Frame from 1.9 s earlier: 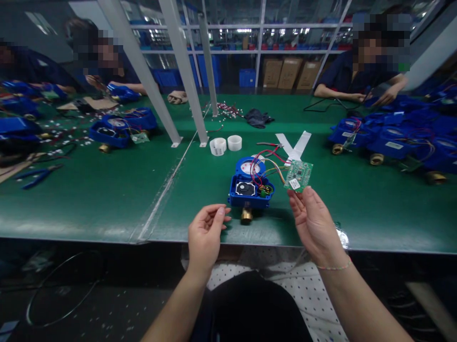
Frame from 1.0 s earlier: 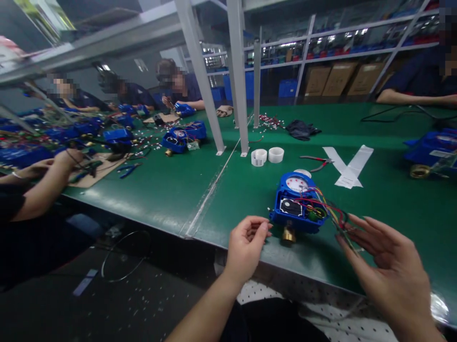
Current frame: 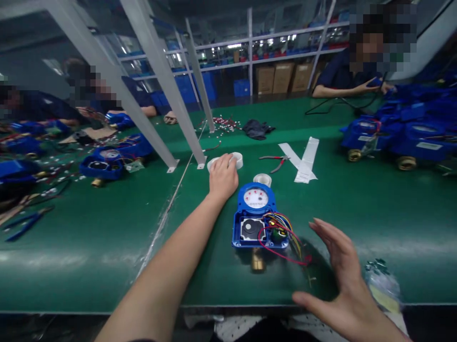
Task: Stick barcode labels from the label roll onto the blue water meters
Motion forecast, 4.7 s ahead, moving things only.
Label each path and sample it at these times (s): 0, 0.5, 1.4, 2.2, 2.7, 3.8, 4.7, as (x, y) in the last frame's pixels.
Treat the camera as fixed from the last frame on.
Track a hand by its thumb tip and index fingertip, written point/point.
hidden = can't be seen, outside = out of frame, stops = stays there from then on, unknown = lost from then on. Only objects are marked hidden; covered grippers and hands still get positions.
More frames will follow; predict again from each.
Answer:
white barcode label roll: (262, 181) (262, 181) (262, 181) (253, 173) (260, 295) outside outside
left hand: (235, 170)/(238, 159) (237, 170)/(238, 162) (237, 168)/(238, 165) (248, 180)/(249, 177) (250, 310)/(258, 314) outside outside
right hand: (296, 282)/(321, 228) (300, 295)/(323, 231) (310, 298)/(332, 233) (311, 281)/(333, 230) (330, 312)/(333, 290) outside outside/(300, 341)

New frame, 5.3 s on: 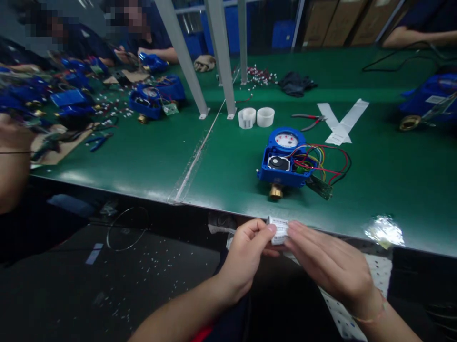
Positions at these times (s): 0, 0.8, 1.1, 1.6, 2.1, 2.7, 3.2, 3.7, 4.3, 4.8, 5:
blue water meter with wired circuit board: (283, 161) (283, 161) (283, 161) (285, 160) (306, 181) (308, 176) (308, 174) (311, 174) (277, 200) (279, 198) (280, 198)
white barcode label roll: (278, 231) (237, 142) stops
small barcode label: hidden (360, 204) (373, 161) (358, 154) (382, 195) (318, 174) (316, 170) (324, 170) hidden hidden hidden
left hand: (278, 223)/(271, 239) (246, 142)/(238, 145) (248, 145)/(252, 136) (259, 175)/(279, 162) (288, 202)/(306, 190) (289, 193)/(303, 171) (288, 192)/(301, 168) (286, 192)/(300, 170) (259, 222)/(267, 215) stops
right hand: (295, 245)/(287, 233) (342, 226)/(368, 209) (328, 196)/(376, 166) (347, 167)/(358, 155) (393, 192)/(390, 187) (332, 172)/(330, 173) (328, 168)/(328, 170) (312, 172)/(355, 154) (331, 219)/(336, 189) (344, 216)/(316, 201) (312, 234)/(308, 202)

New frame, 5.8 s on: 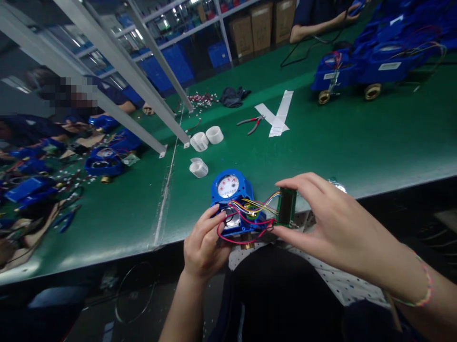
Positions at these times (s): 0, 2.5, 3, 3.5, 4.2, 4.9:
blue water meter with wired circuit board: (237, 205) hidden hidden hidden (406, 100) (406, 100)
blue water meter with wired circuit board: (104, 164) (109, 162) (102, 181) (153, 230) (250, 172) (250, 148)
left hand: (229, 232)/(229, 227) (81, 155)/(85, 163) (71, 176)/(83, 185) (113, 233)/(129, 229) (228, 158)/(241, 169) (231, 138)/(241, 148)

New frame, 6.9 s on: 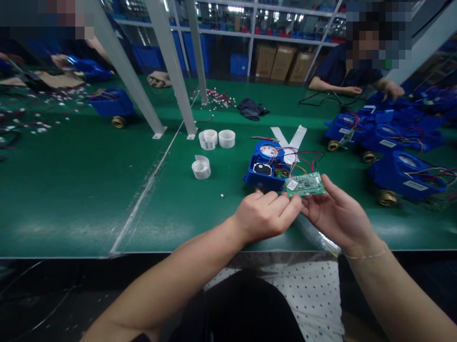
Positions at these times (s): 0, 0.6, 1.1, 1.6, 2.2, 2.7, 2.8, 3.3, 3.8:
left hand: (295, 207)/(297, 197) (281, 182)/(280, 184) (277, 178)/(276, 181) (279, 182)/(279, 184) (270, 169)/(268, 175) (276, 176)/(273, 181) (280, 183)/(277, 187) (289, 204)/(293, 196) (263, 174)/(262, 168)
right hand: (320, 174)/(302, 177) (319, 165)/(303, 170) (291, 158)/(290, 154) (291, 161)/(289, 159) (352, 226)/(353, 226) (327, 230)/(344, 213) (323, 223)/(333, 207) (317, 177)/(287, 183) (329, 176)/(296, 184)

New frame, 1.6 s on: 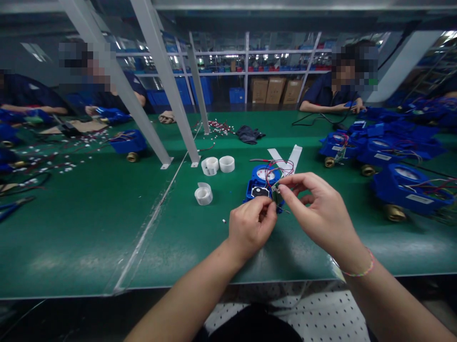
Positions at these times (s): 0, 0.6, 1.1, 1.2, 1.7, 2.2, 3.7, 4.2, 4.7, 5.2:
white barcode label roll: (204, 195) (204, 195) (204, 195) (204, 195) (204, 195) (204, 195) (250, 241) (260, 257) (234, 214) (213, 177)
small barcode label: hidden hidden hidden hidden hidden hidden hidden hidden (269, 287) (293, 276)
left hand: (274, 206)/(274, 209) (264, 194)/(264, 200) (270, 202)/(269, 206) (275, 208)/(273, 211) (286, 229)/(290, 220) (257, 201)/(255, 195) (247, 250)/(242, 252) (256, 253)/(256, 261) (233, 215)/(233, 223) (219, 185)/(213, 186)
right hand: (281, 188)/(280, 185) (348, 251)/(349, 251) (332, 254)/(347, 234) (324, 247)/(333, 228) (309, 201)/(282, 207) (320, 199)/(291, 207) (266, 277)/(263, 257) (273, 282)/(265, 265) (281, 294)/(281, 292) (302, 282)/(301, 277)

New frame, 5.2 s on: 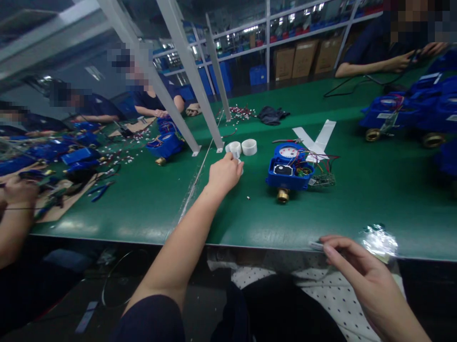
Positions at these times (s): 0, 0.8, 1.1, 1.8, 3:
blue water meter with wired circuit board: (289, 168) (301, 179) (306, 190) (307, 188) (378, 182)
small barcode label: (317, 246) (322, 196) (313, 190) (312, 184) (378, 193)
left hand: (242, 165)/(237, 167) (287, 193)/(293, 177) (291, 203)/(298, 186) (291, 201)/(297, 186) (353, 192)/(377, 185)
right hand: (326, 250)/(326, 249) (333, 198)/(334, 199) (324, 192)/(325, 191) (323, 184)/(325, 184) (434, 203)/(429, 192)

